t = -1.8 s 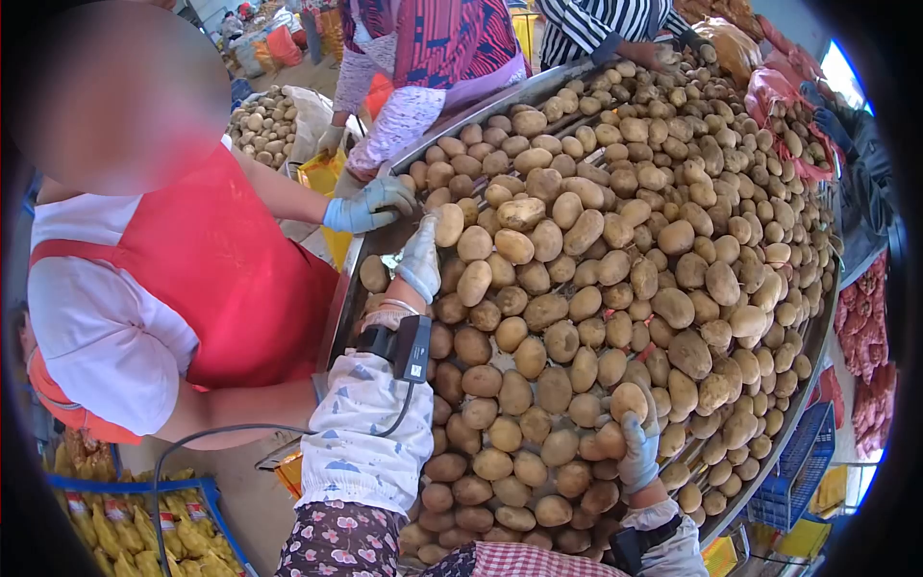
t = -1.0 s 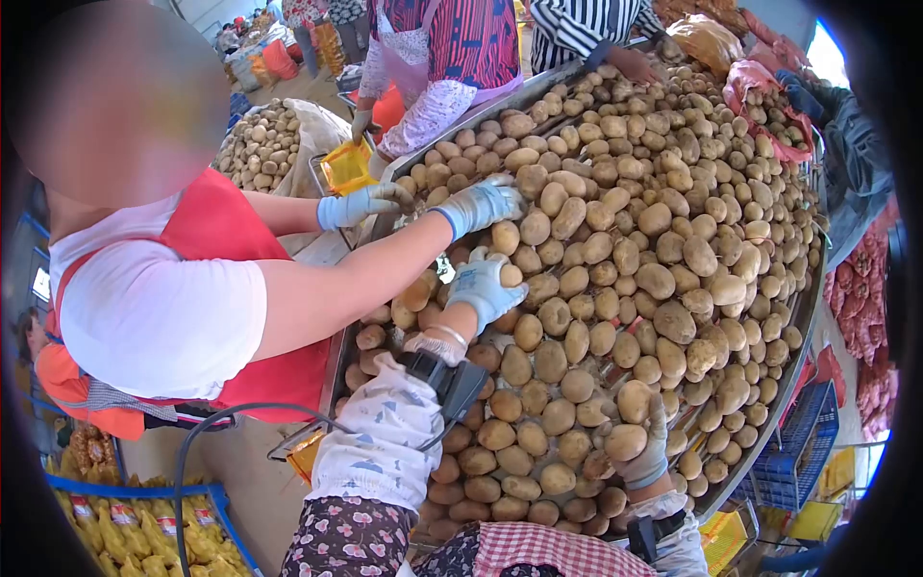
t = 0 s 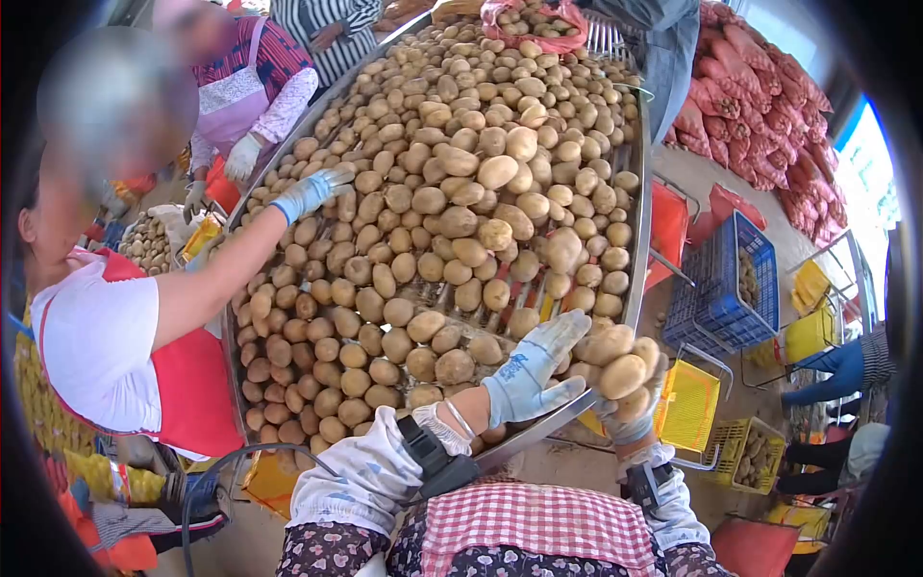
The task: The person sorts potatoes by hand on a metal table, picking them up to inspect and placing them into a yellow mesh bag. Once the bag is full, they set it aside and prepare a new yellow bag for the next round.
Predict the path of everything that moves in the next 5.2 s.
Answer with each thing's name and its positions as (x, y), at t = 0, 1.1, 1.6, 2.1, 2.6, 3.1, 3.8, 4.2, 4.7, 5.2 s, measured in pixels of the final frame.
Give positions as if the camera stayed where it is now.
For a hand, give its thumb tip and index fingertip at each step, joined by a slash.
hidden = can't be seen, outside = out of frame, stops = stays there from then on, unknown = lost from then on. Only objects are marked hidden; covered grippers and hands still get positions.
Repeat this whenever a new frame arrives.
long tan potato: hidden (486, 239) (461, 282) (450, 302) (439, 322) (476, 356) (554, 376) (516, 386) (462, 422) hidden
round tan potato: hidden hidden hidden (417, 327) (466, 339) (514, 381) hidden hidden hidden hidden
left hand: (579, 386)/(584, 321) (407, 451)/(385, 409) (355, 407)/(317, 378) (420, 455)/(402, 421) (408, 454)/(381, 417) (451, 410)/(434, 370) (437, 424)/(410, 383) (422, 454)/(380, 420) (398, 474)/(342, 437) (396, 443)/(371, 409)
right hand: (663, 366)/(630, 344) (479, 282)/(471, 245) (464, 276)/(451, 268) (426, 315)/(429, 297) (451, 298)/(428, 313) (510, 330)/(482, 346) (573, 351)/(544, 367) (522, 401)/(518, 363) (480, 432)/(468, 401) (431, 390)/(434, 352)

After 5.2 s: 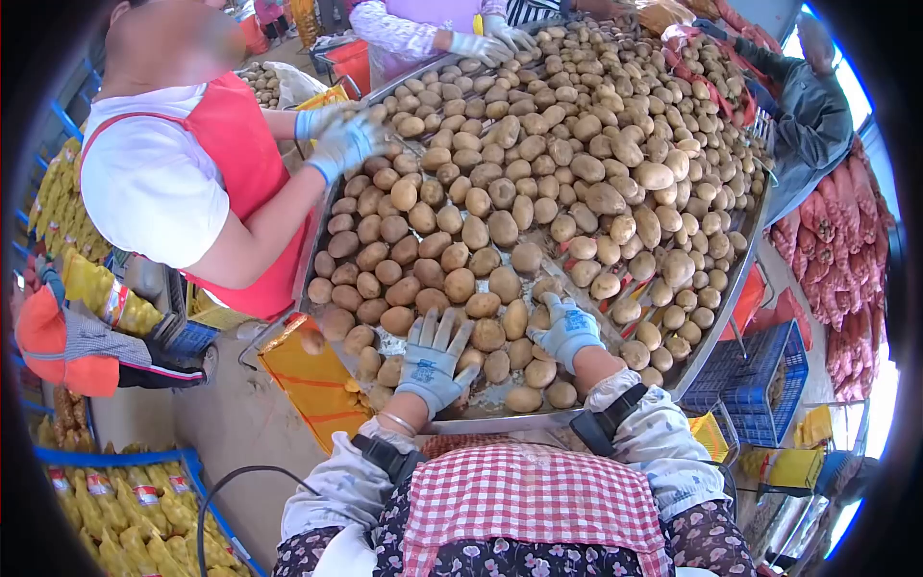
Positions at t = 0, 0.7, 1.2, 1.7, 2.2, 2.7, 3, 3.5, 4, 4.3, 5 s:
left hand: (474, 367)/(466, 324) (446, 384)/(444, 340) (421, 397)/(413, 349) (394, 374)/(390, 339) (421, 357)/(412, 315) (396, 319)/(379, 295) (459, 315)/(443, 289) (443, 336)/(431, 320) (485, 254)/(485, 215) (485, 340)/(493, 297) (469, 329)/(478, 290)
right hand: (531, 331)/(545, 298) (552, 379)/(568, 335) (535, 393)/(537, 352) (505, 367)/(514, 329) (634, 337)/(659, 316) (573, 363)/(590, 334) (571, 353)/(576, 324) (594, 337)/(597, 335) (608, 303)/(610, 290) (620, 281)/(631, 264) (663, 358)/(646, 358)

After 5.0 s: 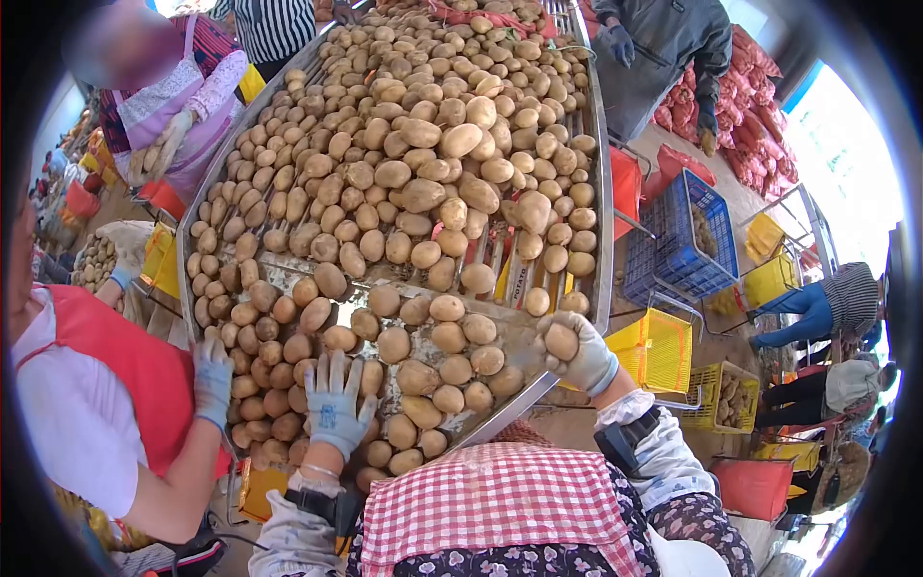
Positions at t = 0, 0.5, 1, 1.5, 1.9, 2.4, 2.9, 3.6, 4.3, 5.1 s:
small brown potato: (560, 340) (642, 169) hidden hidden hidden hidden hidden hidden hidden hidden
oval brown potato: hidden hidden hidden hidden hidden (475, 371) (516, 353) hidden hidden hidden
left hand: (367, 397)/(353, 360) (461, 415)/(447, 368) (426, 424)/(391, 394) (411, 443)/(360, 417) (395, 453)/(343, 428) (348, 385)/(312, 369) (492, 378)/(469, 327) (457, 396)/(432, 350) (374, 376)/(340, 344) (337, 329)/(311, 318)
right hand: (560, 313)/(542, 324) (656, 197)/(637, 197) (503, 370)/(483, 330) (483, 381)/(491, 361) (489, 414)/(501, 404) (487, 345)/(483, 351) (520, 330)/(490, 336) (543, 321)/(546, 266) (464, 382)/(435, 359) (447, 307)/(434, 275)

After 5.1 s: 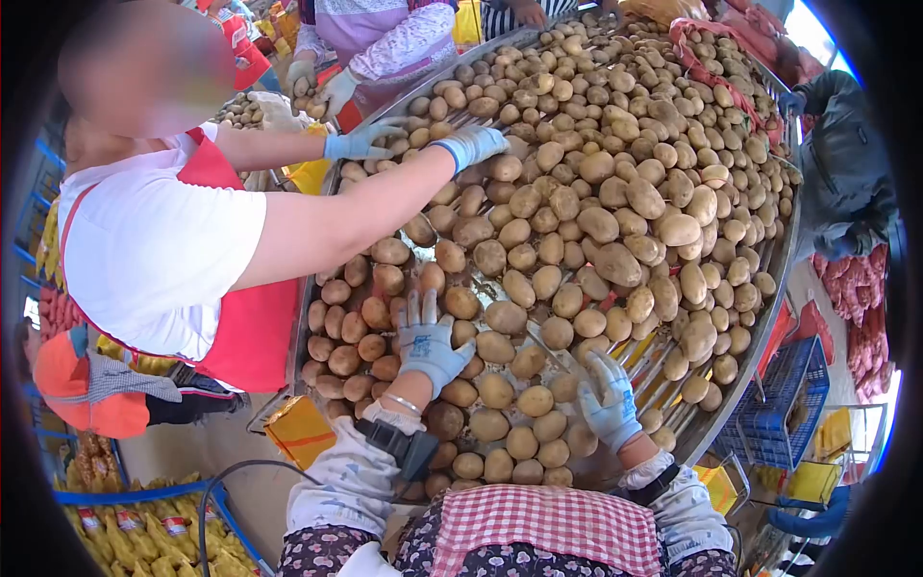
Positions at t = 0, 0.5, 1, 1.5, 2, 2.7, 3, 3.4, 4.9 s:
small round potato: hidden (626, 402) (634, 418) (618, 402) (638, 416) (726, 457) hidden hidden hidden
left hand: (468, 344)/(447, 316) (536, 336)/(535, 296) (570, 264)/(566, 234) (583, 331)/(588, 301) (561, 302)/(557, 253) (516, 359)/(523, 315) (504, 423)/(499, 371) (450, 397)/(425, 358) (421, 428)/(400, 404)
right hand: (583, 390)/(590, 354) (630, 380)/(612, 368) (644, 390)/(625, 382) (638, 366)/(609, 356) (661, 373)/(626, 368) (755, 420)/(729, 422) (774, 380)/(783, 368) (559, 467)/(567, 419) (596, 421)/(598, 399)

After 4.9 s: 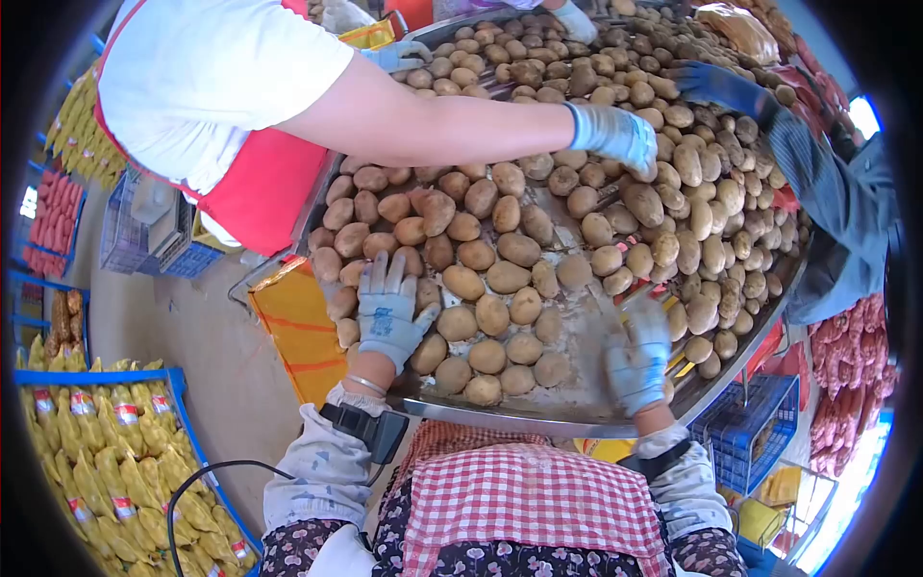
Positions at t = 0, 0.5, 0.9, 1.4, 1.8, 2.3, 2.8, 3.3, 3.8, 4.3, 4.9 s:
large lumpy potato: (701, 313) (701, 313) (687, 322) (679, 363) (705, 476) hidden hidden hidden hidden hidden hidden
pair of muddy potatoes: hidden hidden hidden hidden hidden hidden hidden hidden (615, 264) (618, 333) (662, 398)
left hand: (430, 309)/(414, 278) (490, 364)/(496, 315) (540, 321)/(549, 272) (537, 333)/(546, 282) (544, 362)/(558, 330) (552, 383)/(571, 331) (480, 347)/(486, 297) (568, 346)/(567, 308) (502, 269)/(521, 285) (567, 289)/(571, 266) (571, 375)/(592, 335)
right hand: (616, 337)/(624, 312) (691, 316)/(718, 300) (723, 327)/(696, 307) (711, 348)/(691, 324) (725, 463)/(722, 454) (620, 381)/(644, 349) (604, 377)/(617, 345) (616, 269)/(631, 234) (601, 274)/(607, 260) (639, 315)/(608, 293) (684, 382)/(650, 371)

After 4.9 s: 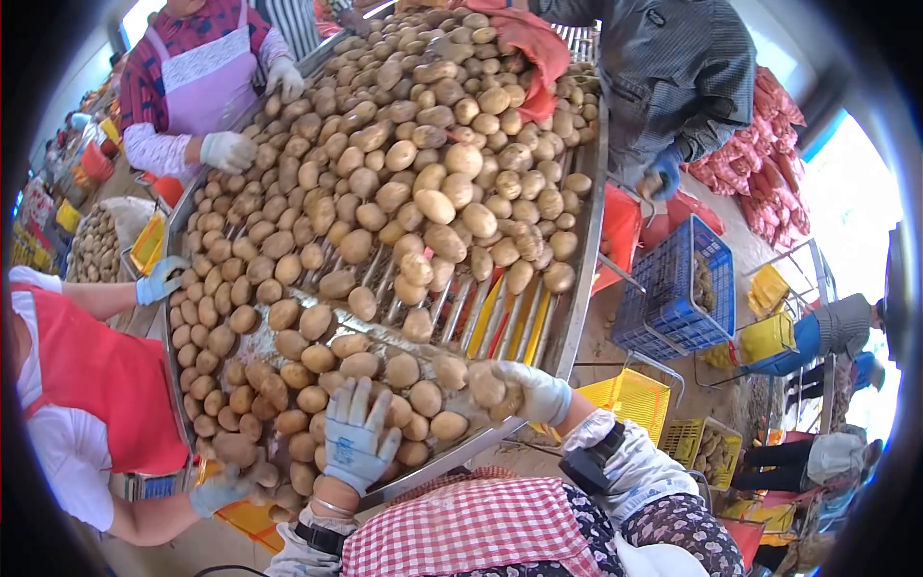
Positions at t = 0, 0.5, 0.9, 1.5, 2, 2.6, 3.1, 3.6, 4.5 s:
large rough potato: hidden hidden hidden hidden hidden hidden (436, 248) (424, 296) (396, 392)
oblong tan potato: hidden hidden hidden hidden hidden hidden hidden (452, 341) (426, 429)
left hand: (394, 429)/(380, 390) (368, 441)/(336, 399) (303, 468)/(269, 445) (295, 470)/(252, 452) (306, 475)/(272, 451) (341, 435)/(317, 398) (340, 413)/(314, 373) (337, 409)/(315, 372) (370, 349)/(394, 353)
right hand: (499, 363)/(466, 374) (575, 279)/(584, 250) (417, 430)/(393, 393) (415, 424)/(394, 390) (368, 351)/(367, 323) (377, 305)/(379, 275) (426, 258)/(449, 238) (437, 288)/(412, 302) (395, 414)/(380, 372)

